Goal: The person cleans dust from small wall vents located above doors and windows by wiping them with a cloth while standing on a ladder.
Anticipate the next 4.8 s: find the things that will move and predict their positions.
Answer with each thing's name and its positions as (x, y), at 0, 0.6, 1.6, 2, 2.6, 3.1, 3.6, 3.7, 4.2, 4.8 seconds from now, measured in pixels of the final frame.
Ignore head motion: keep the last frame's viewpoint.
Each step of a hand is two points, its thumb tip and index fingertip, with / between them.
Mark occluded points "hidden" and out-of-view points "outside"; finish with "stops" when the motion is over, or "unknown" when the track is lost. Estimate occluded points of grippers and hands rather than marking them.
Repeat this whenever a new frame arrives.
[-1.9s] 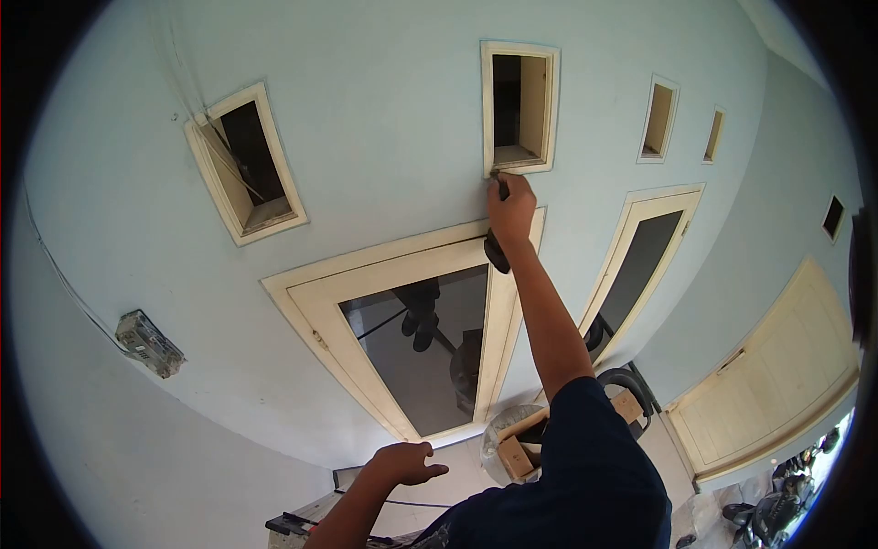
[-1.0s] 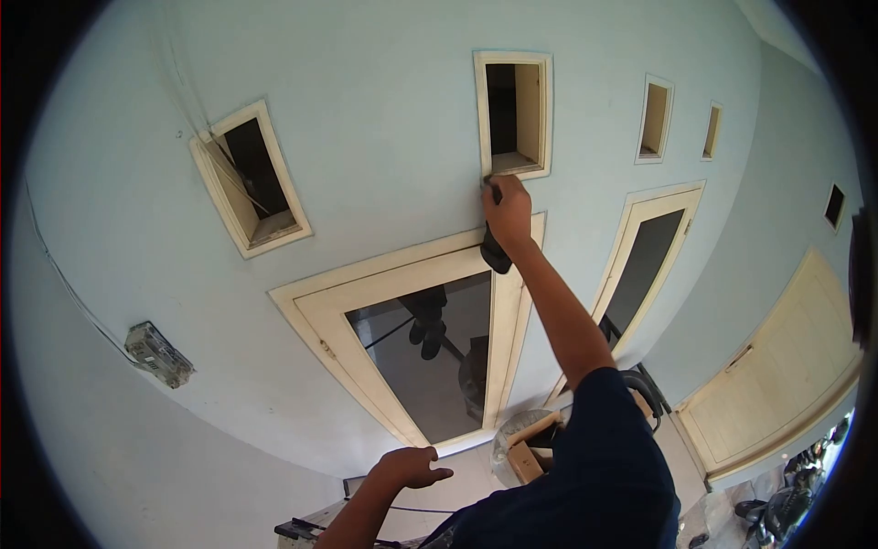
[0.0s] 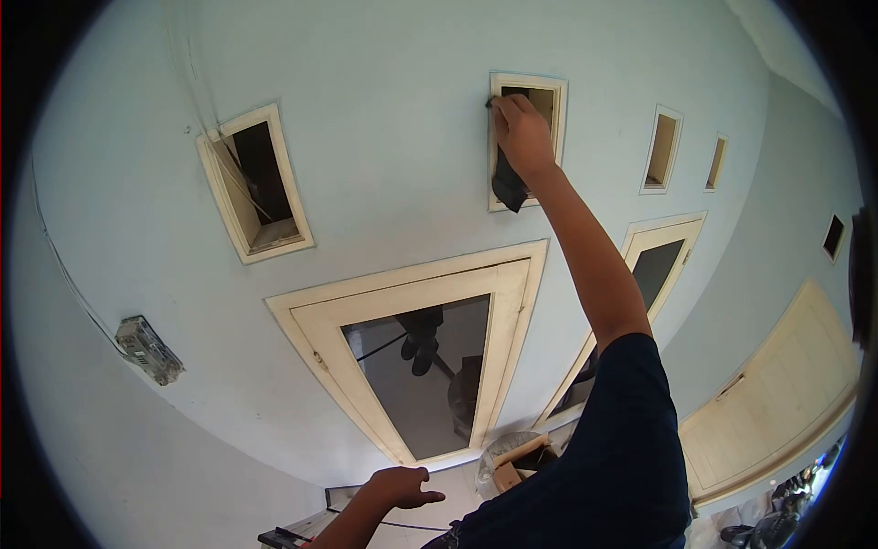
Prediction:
black cleaning cloth: (508, 173) (503, 165) (497, 187) (496, 183) (487, 159) (487, 176) (492, 146) (482, 146) (488, 244) (467, 517)
left hand: (444, 498)/(422, 481) (441, 499)/(419, 479) (442, 500)/(418, 481) (443, 502)/(420, 482) (446, 502)/(423, 481) (439, 499)/(416, 479) (440, 499)/(416, 480) (439, 499)/(414, 481) (439, 482)/(412, 454) (457, 502)/(447, 492)
right hand: (498, 111)/(496, 103) (497, 95)/(498, 90) (494, 113)/(498, 114) (494, 113)/(498, 116) (499, 89)/(501, 88) (492, 102)/(494, 102) (492, 75)/(494, 74) (493, 80)/(495, 80) (493, 197)/(491, 195) (455, 491)/(451, 488)

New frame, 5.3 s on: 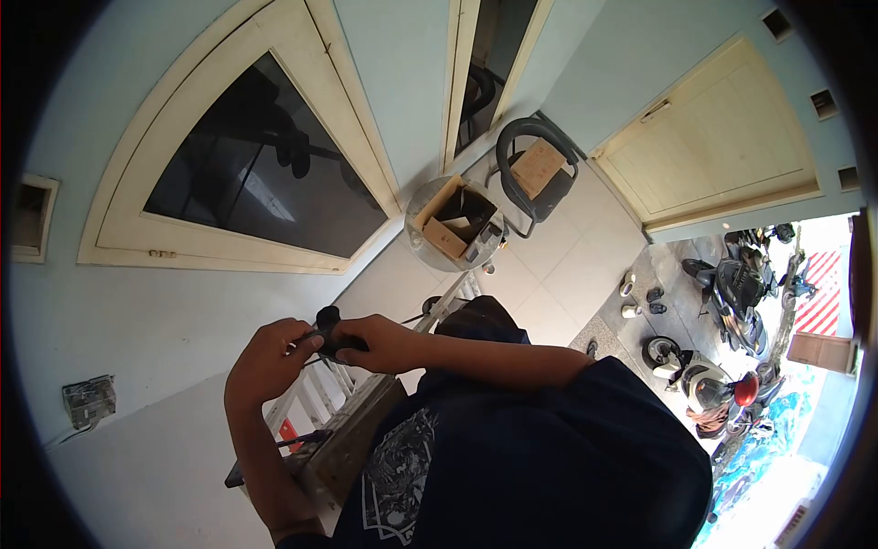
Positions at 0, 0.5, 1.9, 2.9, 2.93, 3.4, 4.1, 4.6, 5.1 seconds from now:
black cleaning cloth: (333, 335) (350, 374) (352, 358) (328, 316) (328, 316) (310, 336) outside hidden hidden
left hand: (320, 341)/(314, 344) (323, 353)/(328, 342) (317, 350)/(314, 346) (306, 318)/(302, 305) (304, 315)/(301, 303) (290, 309)/(291, 296) (291, 307)/(275, 278) (303, 315)/(288, 286) (340, 325)/(332, 293)
right hand: (342, 358)/(337, 342) (352, 361)/(345, 359) (374, 385)/(369, 368) (358, 316)/(357, 264) (348, 319)/(345, 267) (302, 312)/(304, 299) unknown

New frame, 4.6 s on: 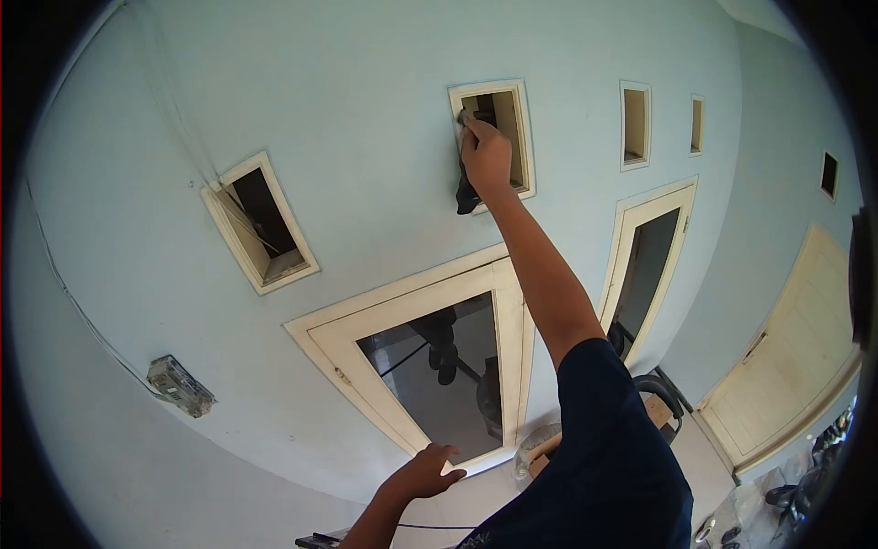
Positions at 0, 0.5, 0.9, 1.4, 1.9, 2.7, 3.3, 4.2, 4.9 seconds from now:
black cleaning cloth: (466, 187) (468, 189) (463, 193) (478, 127) (476, 121) (516, 190) (514, 196) (518, 207) (517, 198)
left hand: (465, 473)/(457, 452) (489, 487)/(486, 469) (482, 492)/(477, 475) (480, 495)/(473, 478) (475, 492)/(466, 476) (492, 503)/(483, 486) (492, 501)/(482, 484) (485, 454)/(476, 429) (498, 468)/(492, 450)
right hand: (469, 128)/(465, 118) (477, 182)/(472, 166) (467, 138)/(464, 122) (470, 153)/(467, 132) (468, 139)/(465, 121) (472, 163)/(469, 150) (472, 165)/(469, 158) (479, 184)/(475, 170) (476, 172)/(471, 164)

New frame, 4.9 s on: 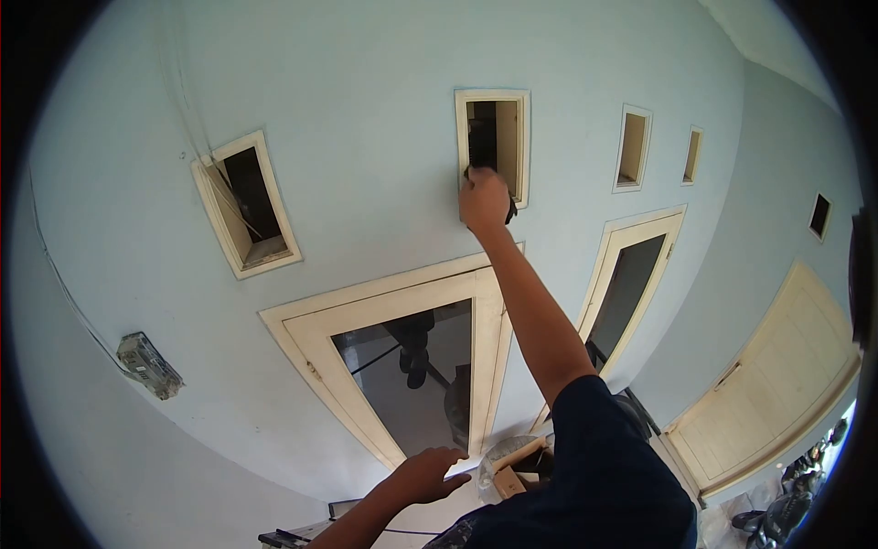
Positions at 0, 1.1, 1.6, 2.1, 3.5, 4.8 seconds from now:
black cleaning cloth: (509, 207) (471, 212) (484, 284) (456, 475) (448, 203) (475, 131)
left hand: (469, 477)/(463, 458) (462, 480)/(457, 462) (450, 478)/(444, 460) (442, 468)/(434, 445) (461, 152)/(452, 149) (493, 87)/(467, 82)
right hand: (471, 177)/(467, 169) (466, 150)/(465, 143) (481, 238)/(472, 228) (444, 438)/(433, 436) (547, 117)/(577, 109) (547, 121)/(575, 111)

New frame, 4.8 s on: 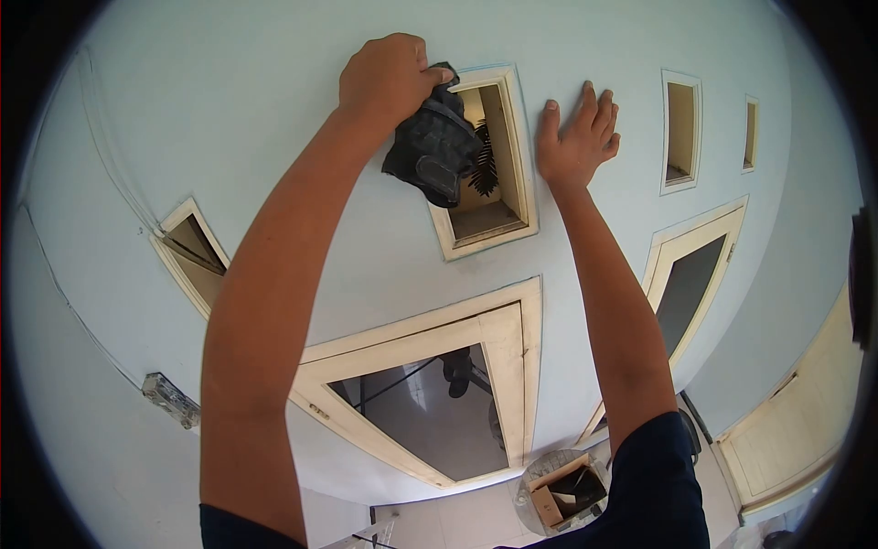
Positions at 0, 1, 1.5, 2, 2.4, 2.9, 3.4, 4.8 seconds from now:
black cleaning cloth: (434, 143) (431, 143) (438, 138) (399, 153) (446, 148) (401, 162) (400, 156) (434, 154)
left hand: (447, 72)/(405, 76) (444, 75)/(404, 79) (452, 71)/(413, 76) (422, 75)/(379, 79) (460, 71)/(430, 75) (419, 76)/(383, 90) (413, 78)/(378, 90) (456, 74)/(420, 82)

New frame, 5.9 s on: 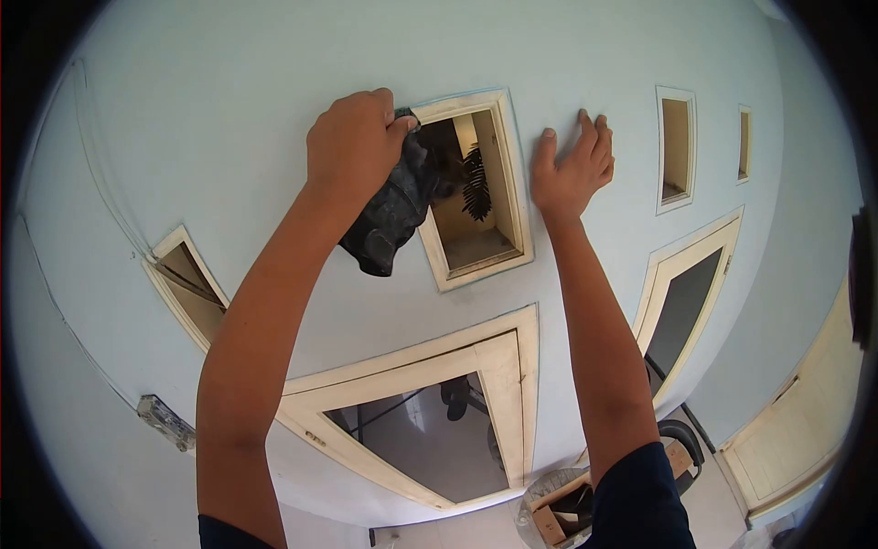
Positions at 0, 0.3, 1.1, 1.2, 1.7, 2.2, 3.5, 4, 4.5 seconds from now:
black cleaning cloth: (391, 200) (437, 185) (416, 172) (393, 185) (422, 180) (424, 182) (400, 189) (475, 165) (446, 173)
left hand: (411, 118)/(376, 128) (463, 108)/(430, 114) (433, 95)/(394, 101) (423, 107)/(385, 113) (439, 102)/(402, 104) (441, 106)/(402, 114) (422, 106)/(386, 113) (470, 96)/(434, 93) (463, 100)/(432, 94)

